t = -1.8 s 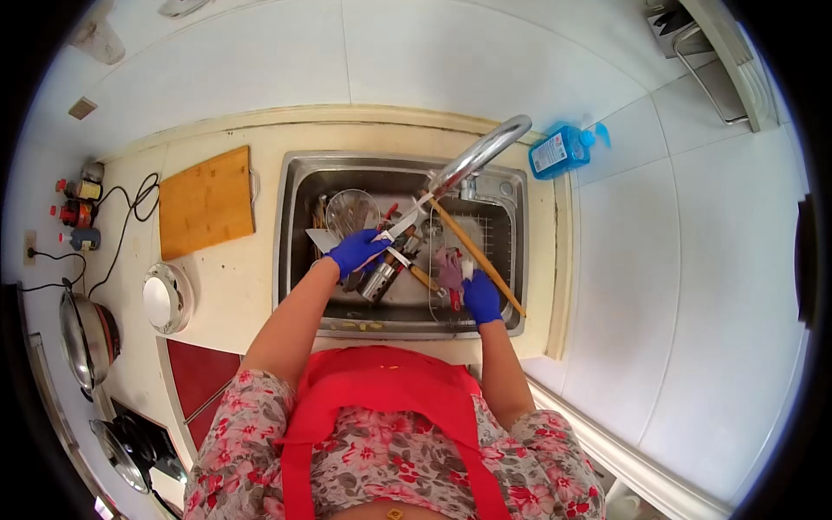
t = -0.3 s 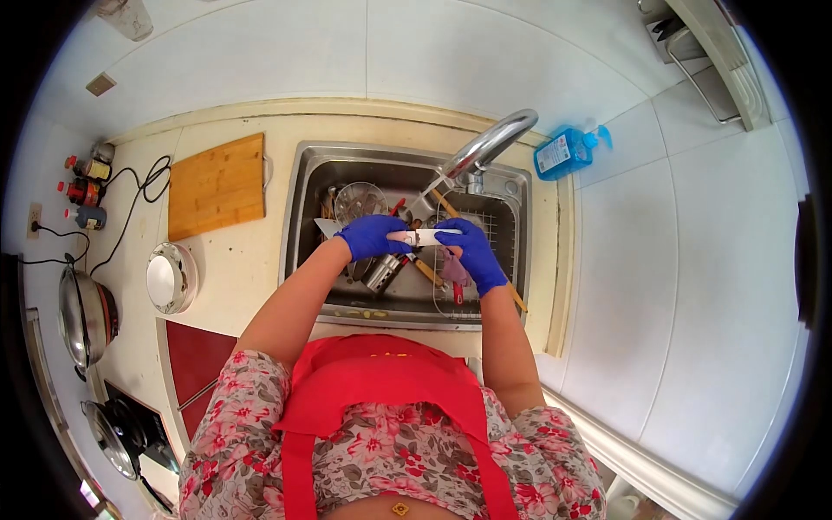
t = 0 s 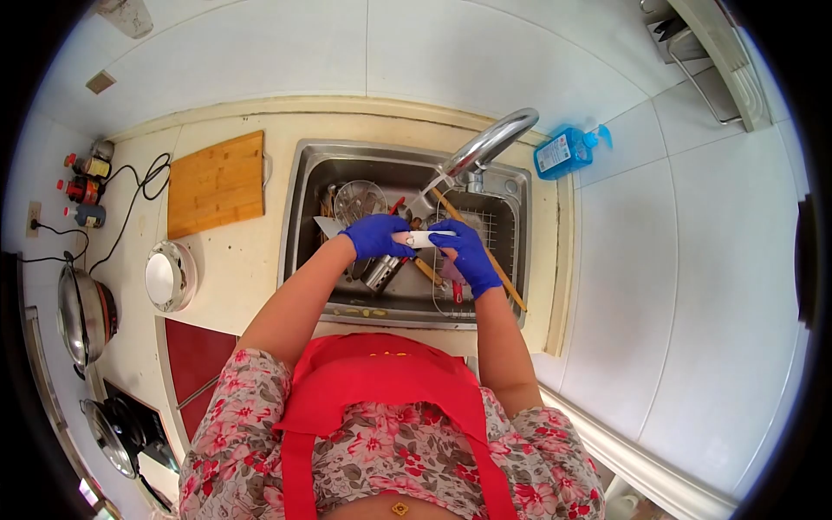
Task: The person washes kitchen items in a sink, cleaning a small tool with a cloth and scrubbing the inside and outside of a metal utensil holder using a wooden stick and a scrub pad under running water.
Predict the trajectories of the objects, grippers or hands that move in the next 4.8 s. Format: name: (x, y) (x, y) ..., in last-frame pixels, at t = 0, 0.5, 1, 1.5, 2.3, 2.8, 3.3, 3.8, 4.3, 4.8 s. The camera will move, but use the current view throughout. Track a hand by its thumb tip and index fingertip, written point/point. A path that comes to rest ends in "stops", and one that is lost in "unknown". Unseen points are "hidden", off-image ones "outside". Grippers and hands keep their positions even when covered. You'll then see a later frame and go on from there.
small knife with pink handle: (402, 238) (404, 260) (411, 258) (413, 260) (407, 255) (409, 248) (404, 248) (408, 251) (408, 256) (418, 242)
white knife sheath: (432, 239) (425, 263) (438, 266) (434, 267) (435, 258) (444, 249) (476, 243) (448, 250) (433, 259) (445, 245)
left hand: (409, 256)/(407, 236) (410, 279)/(407, 256) (411, 275)/(406, 255) (418, 273)/(415, 254) (417, 266)/(413, 248) (411, 258)/(411, 242) (411, 247)/(404, 255) (412, 241)/(414, 236) (416, 242)/(413, 240) (430, 249)/(428, 237)
right hand: (436, 242)/(434, 235) (427, 267)/(427, 260) (442, 269)/(437, 262) (442, 269)/(436, 262) (434, 268)/(432, 252) (447, 260)/(447, 241) (480, 251)/(478, 231) (453, 258)/(450, 239) (431, 269)/(432, 247) (445, 258)/(444, 237)

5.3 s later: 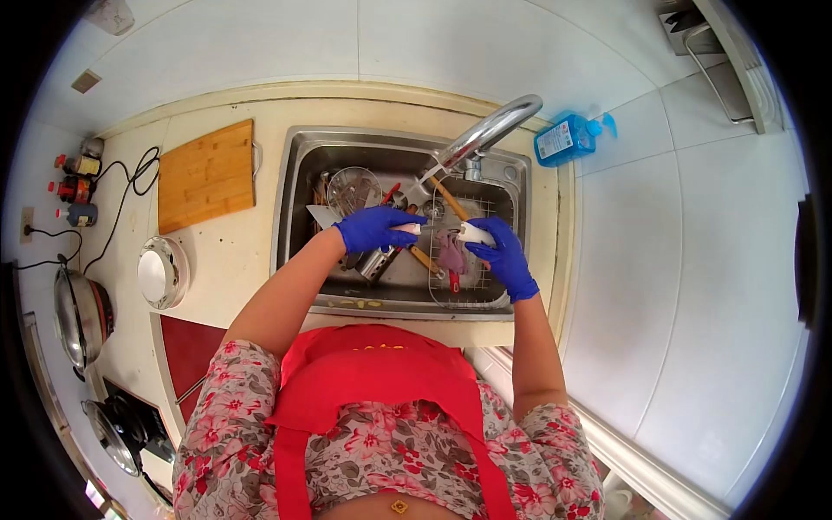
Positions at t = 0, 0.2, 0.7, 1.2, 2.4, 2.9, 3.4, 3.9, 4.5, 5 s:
small knife with pink handle: (411, 227) (411, 231) (412, 233) (420, 223) (410, 230) (410, 233) (412, 239) (412, 259) (469, 207) (458, 201)
white knife sheath: (476, 235) (485, 224) (456, 222) (462, 216) (444, 234) (446, 237) (433, 243) (427, 270) (482, 219) hidden
left hand: (417, 239)/(419, 226) (418, 228)/(414, 234) (423, 225)/(422, 233) (426, 237)/(419, 230) (415, 246)/(407, 239) (416, 248)/(405, 243) (418, 255)/(406, 243) (417, 268)/(429, 232) (402, 190)/(409, 193) (389, 176)/(398, 174)
right hand: (469, 245)/(472, 226) (467, 238)/(473, 222) (431, 231)/(429, 230) (437, 224)/(435, 223) (453, 245)/(454, 227) (451, 253)/(451, 230) (443, 251)/(444, 241) (421, 280)/(423, 261) (485, 219)/(486, 208) (384, 176)/(386, 163)

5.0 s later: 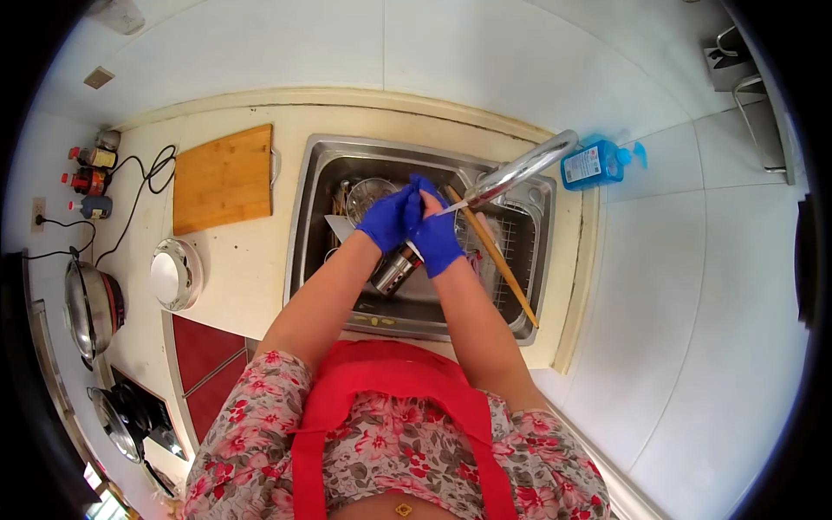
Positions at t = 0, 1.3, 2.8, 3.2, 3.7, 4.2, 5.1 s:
cylindrical metal utensil holder: (397, 269) (394, 269) (421, 224) (414, 228) (422, 247) (424, 227) (427, 253)
left hand: (411, 197)/(420, 195) (350, 252)/(352, 246) (407, 190)/(404, 190) (395, 197)/(408, 205) (437, 240)/(436, 221) (438, 248)/(419, 203) (412, 217)/(433, 227)
right hand: (406, 198)/(409, 184) (404, 268)/(404, 257) (455, 234)/(451, 227) (429, 241)/(427, 227) (440, 214)/(438, 212) (431, 210)/(432, 208) (418, 284)/(418, 283)

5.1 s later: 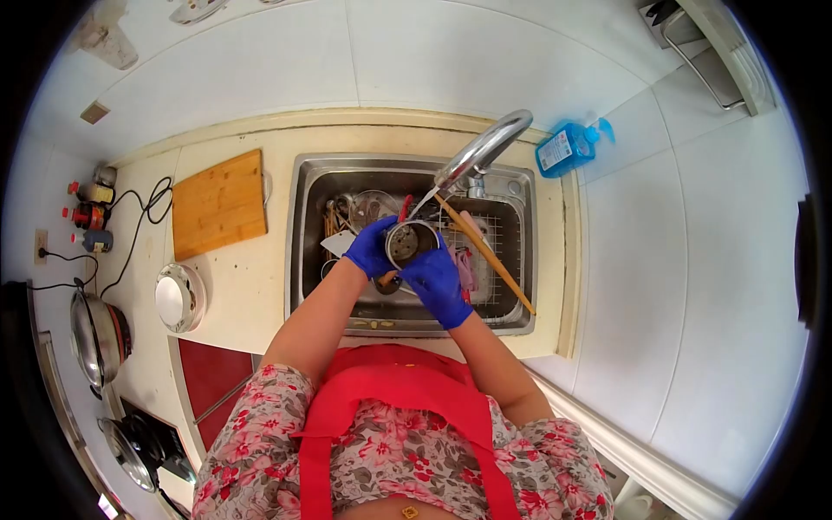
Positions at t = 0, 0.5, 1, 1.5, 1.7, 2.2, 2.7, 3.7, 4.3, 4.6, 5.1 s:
cylindrical metal utensil holder: (411, 243) (396, 201) (401, 215) (399, 215) (401, 217) (405, 223) (401, 232) (388, 234) (402, 217) (405, 214) (398, 222)
pink cleaning cloth: (463, 269) (463, 269) (463, 269) (463, 269) (463, 269) (455, 263) (414, 232) hidden (409, 215) (414, 211) (408, 222)
left hand: (395, 216)/(416, 223) (374, 189)/(386, 192) (375, 200)/(393, 203) (374, 205)/(387, 210) (375, 205)/(389, 212) (381, 212)/(394, 219) (386, 216)/(403, 225) (380, 212)/(395, 222) (380, 206)/(399, 213) (383, 202)/(402, 206) (379, 217)/(395, 215)
right hand: (406, 274)/(405, 273) (446, 240)/(454, 222) (613, 128)/(604, 129) (603, 127)/(600, 124) (610, 138)/(604, 136) (462, 267)/(466, 262) (444, 239)/(434, 223) (394, 244)/(384, 235) (480, 245)/(480, 235) (463, 235)/(463, 228) (390, 268)/(388, 260)

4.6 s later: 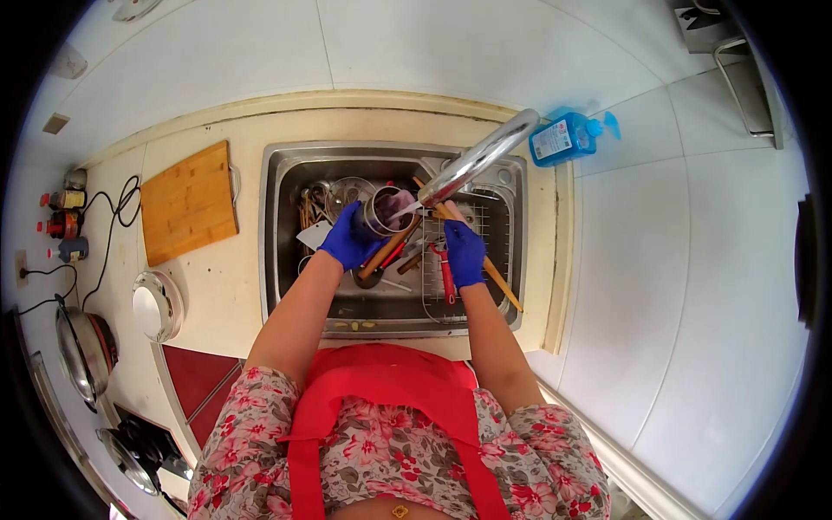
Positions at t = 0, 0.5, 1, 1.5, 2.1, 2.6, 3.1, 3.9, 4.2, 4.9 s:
cylindrical metal utensil holder: (385, 213) (378, 220) (373, 219) (382, 216) (371, 228) (366, 240) (372, 234) (370, 238) stops
pink cleaning cloth: (395, 207) (389, 214) (383, 215) (394, 210) (389, 224) (373, 240) (380, 234) hidden hidden hidden
long tapered wooden stick: (476, 252) (476, 252) (476, 252) (470, 242) (499, 279) (484, 255) (486, 269) (477, 270) stops
left hand: (360, 201)/(382, 204) (357, 215)/(374, 211) (349, 214)/(369, 212) (358, 205)/(380, 205) (345, 209)/(362, 217) (345, 219)/(365, 225) (347, 213)/(365, 220) (357, 222)/(369, 221) (347, 220)/(361, 224) (345, 222)/(363, 228)
right hand: (449, 233)/(449, 225) (370, 260)/(369, 250) (370, 251)/(367, 243) (469, 239)/(472, 231) (492, 290)/(474, 270) (432, 261)/(419, 253) (432, 263)/(421, 256) (417, 270)/(420, 266) (420, 277)/(418, 275) (421, 277)/(417, 273)

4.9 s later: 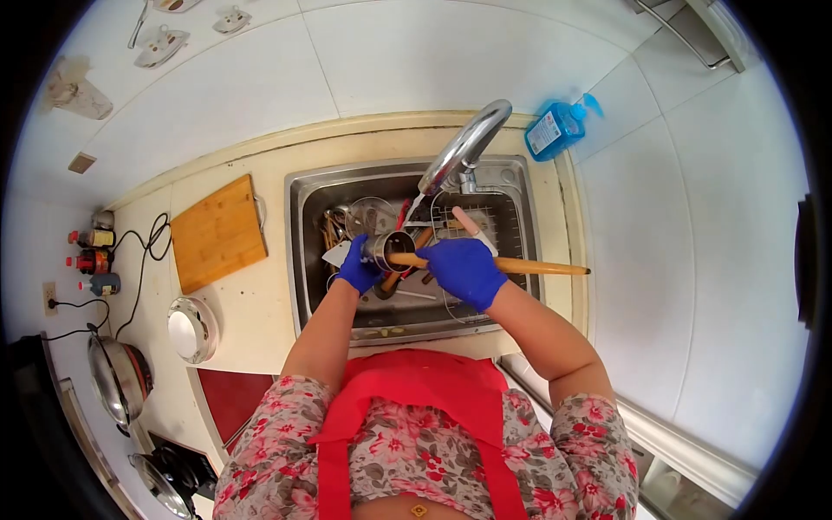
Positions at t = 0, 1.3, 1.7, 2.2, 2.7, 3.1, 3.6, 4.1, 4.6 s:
cylindrical metal utensil holder: (389, 251) (392, 257) (385, 252) (386, 250) (388, 256) (385, 253) (369, 242) (370, 244) (383, 249)
long tapered wooden stick: (487, 264) (491, 275) (487, 273) (483, 263) (483, 283) (483, 285) (495, 277) (487, 266) (487, 261)
left hand: (364, 234)/(382, 238) (364, 238)/(378, 241) (363, 238)/(378, 240) (358, 233)/(374, 234) (365, 234)/(375, 238) (363, 233)/(373, 240) (375, 245)/(378, 238) (378, 247)/(379, 238) (399, 254)/(400, 245)
right hand: (435, 266)/(431, 264) (438, 270)/(435, 265) (437, 271)/(432, 267) (437, 258)/(429, 252) (439, 277)/(430, 268) (440, 282)/(434, 272) (473, 274)/(468, 256) (488, 272)/(487, 259) (389, 273)/(381, 268)

